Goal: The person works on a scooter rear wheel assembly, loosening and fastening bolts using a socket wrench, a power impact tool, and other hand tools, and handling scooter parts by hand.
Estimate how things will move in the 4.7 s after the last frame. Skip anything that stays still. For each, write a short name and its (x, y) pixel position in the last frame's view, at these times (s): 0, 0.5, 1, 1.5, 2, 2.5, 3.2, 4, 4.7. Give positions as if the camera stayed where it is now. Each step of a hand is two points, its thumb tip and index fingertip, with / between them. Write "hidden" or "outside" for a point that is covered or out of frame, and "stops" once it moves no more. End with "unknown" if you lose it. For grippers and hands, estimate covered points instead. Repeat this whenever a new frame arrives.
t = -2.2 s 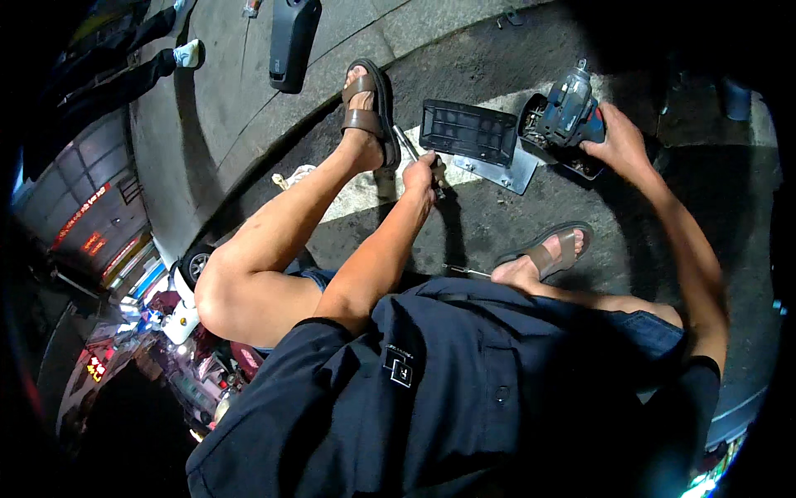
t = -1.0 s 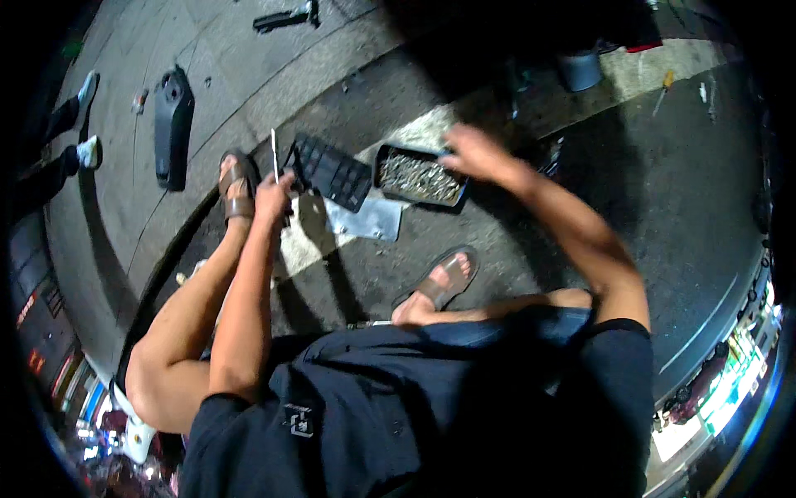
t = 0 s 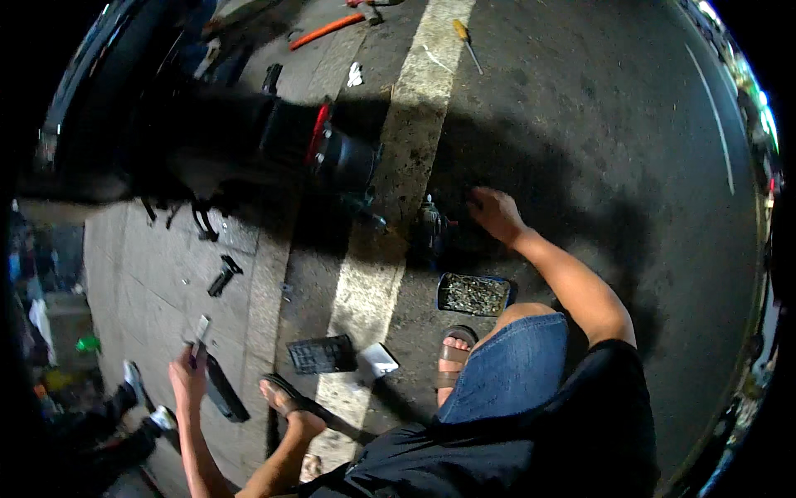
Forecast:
metal socket wrench: (199, 340) (159, 385) (177, 407) (197, 358) (155, 405) (258, 417) (405, 443) (412, 451) hidden
left hand: (201, 354)/(194, 350) (177, 400)/(181, 394) (192, 417)/(196, 415) (198, 379)/(191, 369) (168, 422)/(161, 415) (268, 419)/(265, 422) (415, 442)/(411, 446) (421, 447)/(426, 447) (307, 430)/(297, 427)
right hand: (471, 208)/(475, 201) (433, 240)/(440, 218) (433, 249)/(440, 227) (440, 237)/(445, 214) (475, 230)/(465, 207) (417, 201)/(411, 194) (340, 304)/(342, 293) (347, 258)/(346, 244) (365, 267)/(365, 250)

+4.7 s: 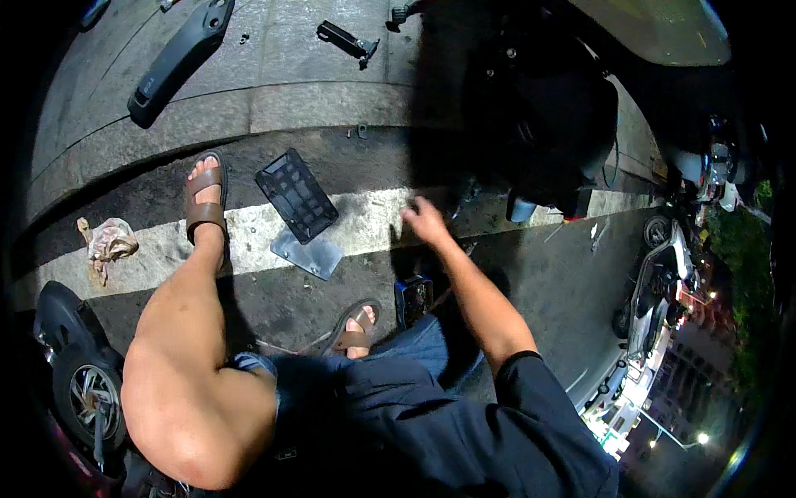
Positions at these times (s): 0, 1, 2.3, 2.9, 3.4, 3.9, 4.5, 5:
metal socket wrench: hidden hidden (196, 30) (399, 235) (337, 182) (359, 187) (298, 210) (395, 210)
cordless impact wrench: (458, 255) (458, 255) (458, 255) (461, 272) (437, 351) (420, 355) stops
teal cordless drill with long bit: (466, 197) (459, 190) (495, 301) (491, 308) stops
left hand: (228, 250)/(214, 229) (211, 322)/(258, 219) (170, 55)/(185, 42) (385, 247)/(397, 224) (319, 195)/(320, 174) (350, 194)/(340, 176) (293, 219)/(290, 197) (366, 219)/(376, 201)
right hand: (401, 209)/(409, 200) (442, 194)/(474, 196) (478, 304)/(492, 301) (441, 273)/(460, 271) (417, 356)/(427, 356) (439, 322)/(441, 320) (416, 293)/(425, 281) (430, 302)/(439, 286)

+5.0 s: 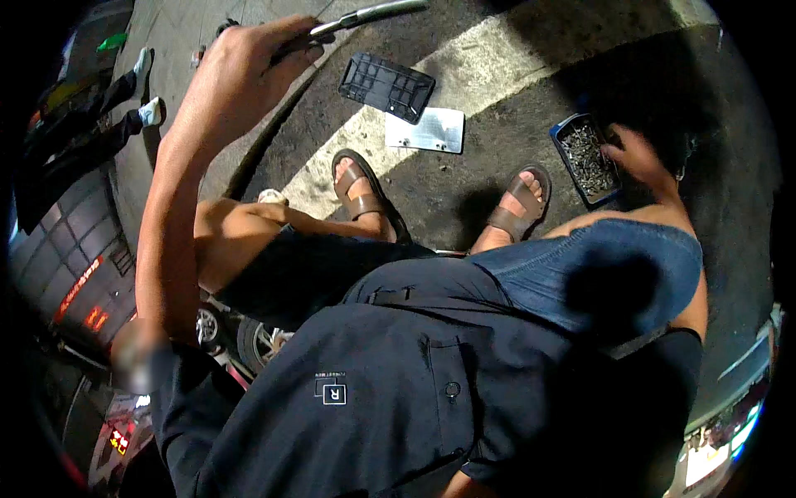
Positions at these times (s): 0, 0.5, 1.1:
metal socket wrench: (342, 24) (295, 10) (249, 2)
blue tray of screws and bolts: (587, 159) (568, 162) (568, 162)
left hand: (302, 52)/(311, 33) (259, 58)/(276, 40) (250, 32)/(272, 16)
right hand: (606, 148)/(612, 126) (458, 118)/(452, 99) (415, 128)/(408, 98)

